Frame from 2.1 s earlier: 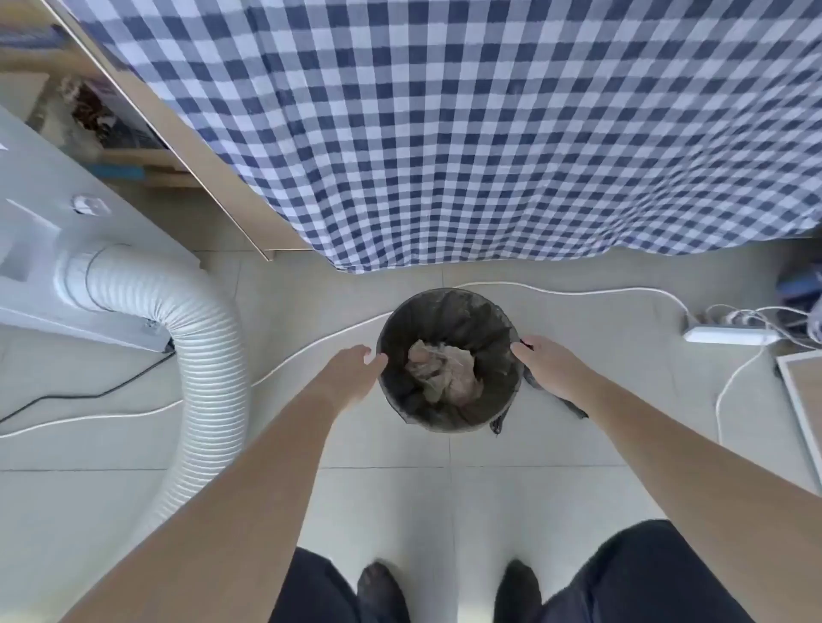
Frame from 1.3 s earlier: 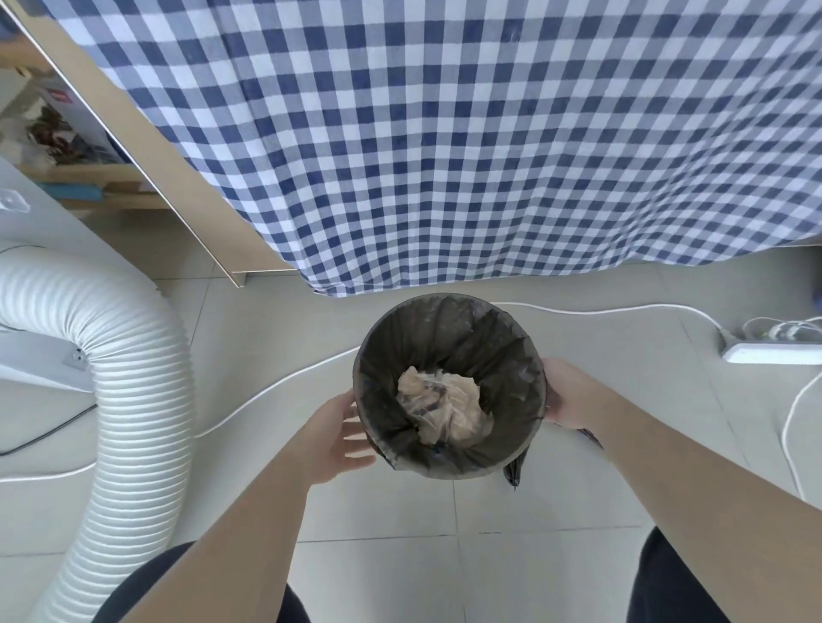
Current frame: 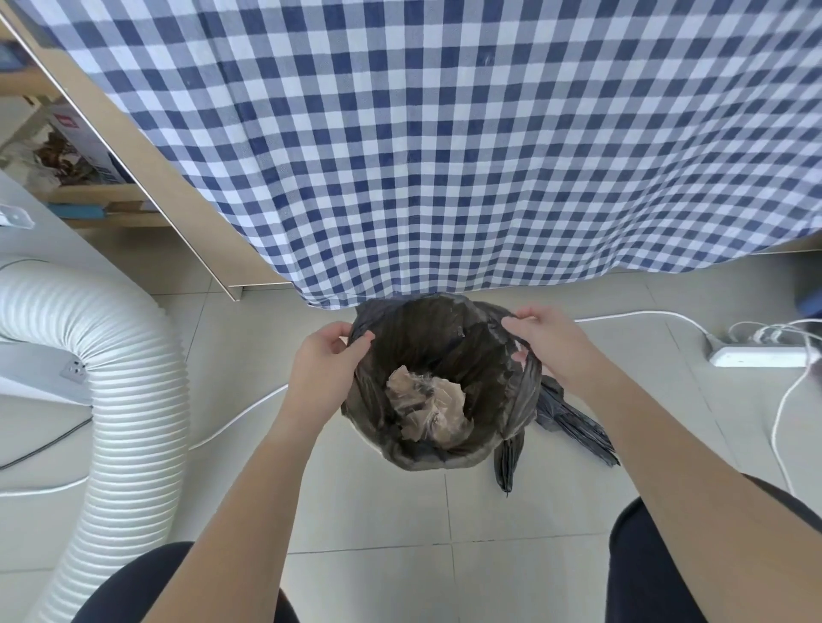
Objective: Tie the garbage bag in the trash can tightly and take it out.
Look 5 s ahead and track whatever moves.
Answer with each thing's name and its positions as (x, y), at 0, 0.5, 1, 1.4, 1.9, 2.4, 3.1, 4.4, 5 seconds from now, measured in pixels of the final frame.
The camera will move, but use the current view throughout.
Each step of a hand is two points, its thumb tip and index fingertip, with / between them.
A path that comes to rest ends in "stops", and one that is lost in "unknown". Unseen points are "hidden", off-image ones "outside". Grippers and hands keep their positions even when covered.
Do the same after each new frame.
black garbage bag filled with crumpled tissues: (439, 383) (431, 373) (426, 370) (424, 360) (425, 358) (426, 378) (434, 390) (427, 391) (428, 396)
left hand: (369, 329)/(368, 342) (307, 301)/(318, 299) (333, 308)/(334, 310) (310, 242)/(316, 282) (313, 278)/(317, 223) (360, 293)/(365, 235) (381, 317)/(391, 304) (390, 313)/(397, 334) (403, 313)/(423, 324)
right hand: (499, 321)/(502, 327) (522, 314)/(519, 288) (515, 261)/(520, 288) (509, 263)/(501, 226) (535, 229)/(514, 211) (487, 278)/(479, 255) (471, 317)/(457, 328) (436, 310)/(418, 322) (429, 328)/(418, 309)

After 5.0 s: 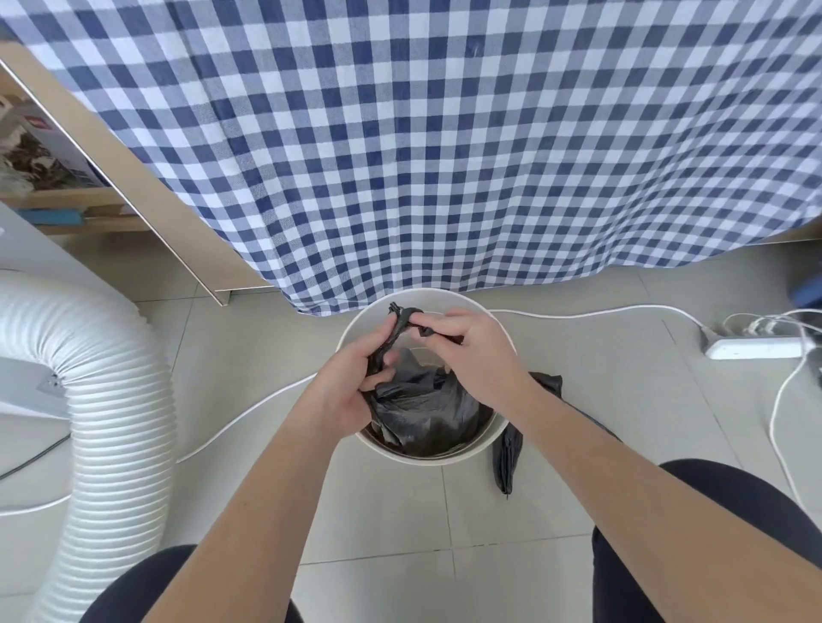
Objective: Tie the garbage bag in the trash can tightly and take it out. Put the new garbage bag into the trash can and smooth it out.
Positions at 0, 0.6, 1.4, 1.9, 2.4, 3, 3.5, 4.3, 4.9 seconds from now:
black garbage bag filled with crumpled tissues: (424, 405) (417, 380) (425, 379) (435, 376) (420, 402) (421, 386) (600, 273) (667, 394) (626, 408)
left hand: (395, 318)/(417, 329) (308, 329)/(317, 332) (277, 354)/(281, 352) (289, 335)/(299, 338) (319, 318)/(328, 327) (349, 353)/(344, 347) (344, 383)/(352, 376) (347, 390)/(352, 372) (349, 391)/(354, 370)
right hand: (423, 333)/(411, 314) (478, 318)/(481, 344) (523, 326)/(519, 342) (536, 320)/(538, 337) (410, 373)/(416, 324) (430, 350)/(428, 330) (595, 246)/(595, 227) (663, 390)/(673, 379) (616, 407)/(614, 393)

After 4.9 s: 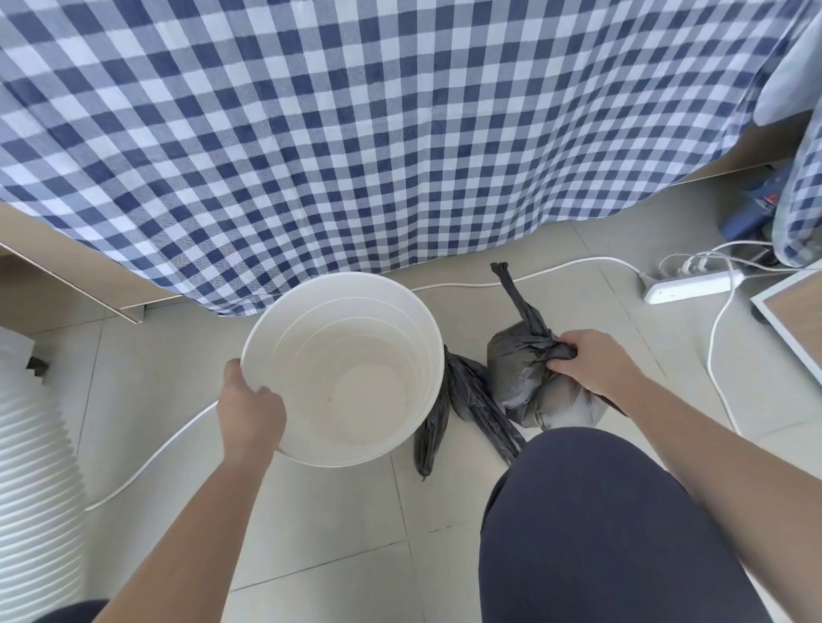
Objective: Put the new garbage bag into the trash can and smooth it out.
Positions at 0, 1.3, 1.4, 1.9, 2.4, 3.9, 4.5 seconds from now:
black garbage bag filled with crumpled tissues: (539, 375) (506, 390) stops
empty black garbage bag: (467, 392) (452, 394) (453, 391) (450, 230) (306, 241) (326, 294) (315, 309)
round white trash can: (343, 370) (340, 373) (338, 373) (334, 375) (319, 389) stops
left hand: (257, 399)/(261, 375) (251, 410)/(254, 378) (251, 408)/(254, 377) (255, 405)/(256, 379) (290, 359)/(236, 321) (300, 299)/(312, 269) (334, 341)/(315, 344)
right hand: (550, 370)/(549, 355) (470, 403)/(467, 396) (467, 394)/(463, 390) (500, 254)/(481, 241) (390, 257)/(355, 239) (368, 271)/(340, 288) (333, 274)/(336, 273)

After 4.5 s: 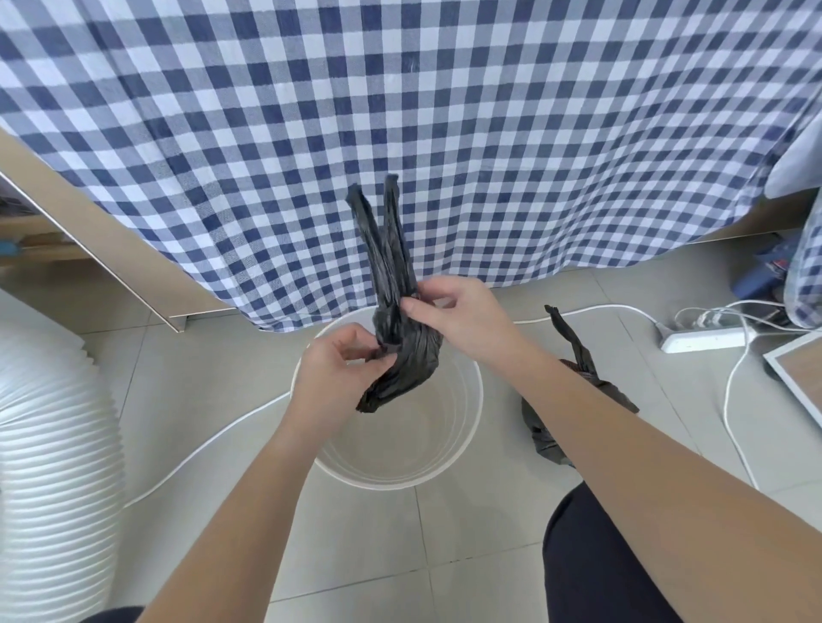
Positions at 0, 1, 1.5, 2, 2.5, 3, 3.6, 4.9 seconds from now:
empty black garbage bag: (403, 328) (374, 354) (371, 376) (379, 406) (381, 372) (382, 368) (400, 385) (385, 344)
left hand: (395, 360)/(380, 360) (301, 347)/(303, 317) (312, 341)/(318, 361) (298, 340)/(310, 331) (252, 335)/(306, 363) (360, 380)/(347, 373) (339, 362)/(323, 366) (275, 332)/(301, 329)
right hand: (404, 299)/(403, 299) (455, 266)/(456, 271) (400, 327)/(394, 317) (379, 361)/(396, 380) (429, 322)/(427, 329) (401, 319)/(396, 324) (417, 323)/(425, 325) (476, 299)/(468, 300)

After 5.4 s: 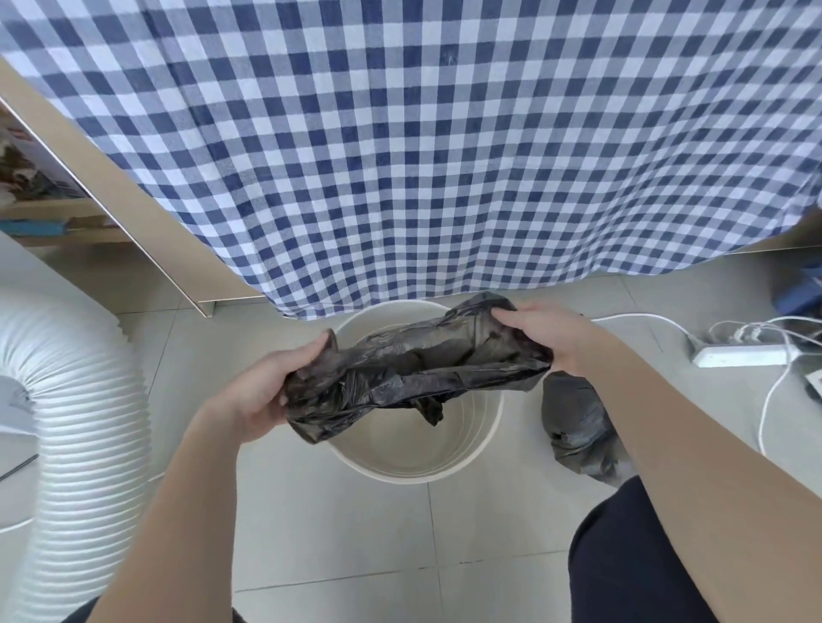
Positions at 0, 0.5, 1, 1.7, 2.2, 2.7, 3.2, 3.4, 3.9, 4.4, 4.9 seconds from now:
empty black garbage bag: (417, 364) (409, 346) (409, 365) (407, 352) (407, 344) (409, 347) (406, 352) (403, 351) (403, 328) stops
round white trash can: (410, 393) (410, 393) (410, 399) (407, 375) (405, 359) (407, 358) (404, 363) (401, 361) (405, 340) (401, 336) (400, 335)
left hand: (331, 338)/(347, 363) (302, 300)/(333, 312) (309, 354)/(314, 380) (302, 377)/(314, 372) (317, 381)/(328, 385) (325, 385)/(331, 396) (328, 398)/(330, 402) (322, 388)/(331, 401) (366, 398)/(366, 397) (360, 398)/(363, 389) (353, 403)/(353, 393)
right hand: (490, 310)/(489, 329) (479, 282)/(485, 310) (487, 361)/(476, 370) (497, 356)/(485, 357) (497, 363)/(484, 363) (491, 364)/(472, 364) (487, 364)/(474, 372) (488, 377)/(469, 379) (492, 355)/(468, 372) (479, 365)/(467, 365) (477, 377)/(465, 374)

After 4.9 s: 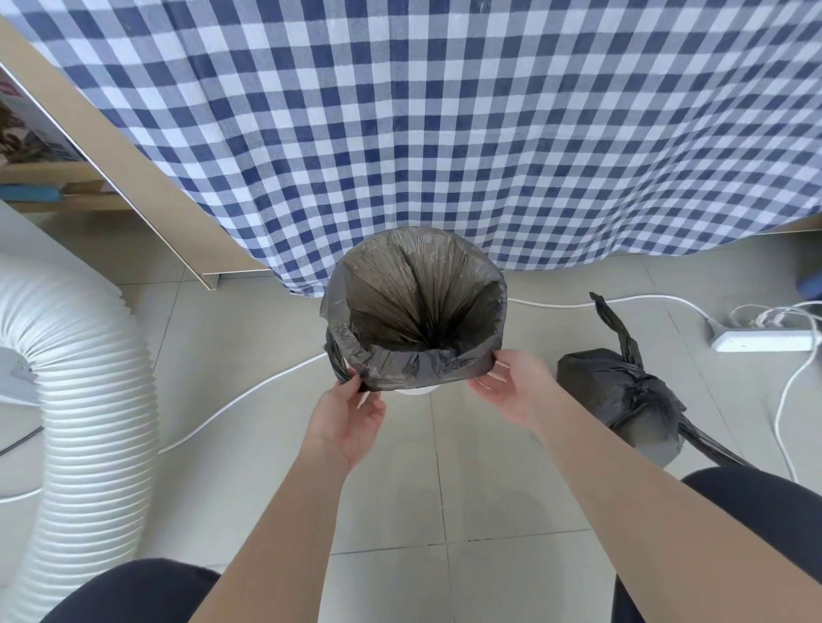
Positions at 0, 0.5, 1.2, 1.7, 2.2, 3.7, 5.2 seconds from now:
empty black garbage bag: (415, 310) (418, 319) (426, 395) (425, 408) (427, 402) (421, 400) (419, 404)
round white trash can: (415, 313) (418, 321) (426, 396) stops
left hand: (366, 383)/(366, 373) (352, 363)/(346, 344) (331, 431)/(331, 411) (411, 388)/(427, 393) (404, 446)/(386, 389) (351, 357)/(359, 325) (375, 422)/(386, 378)
right hand: (494, 359)/(483, 355) (505, 329)/(497, 328) (529, 386)/(533, 398) (444, 381)/(435, 368) (445, 464)/(458, 412) (439, 414)/(435, 356) (453, 461)/(462, 397)

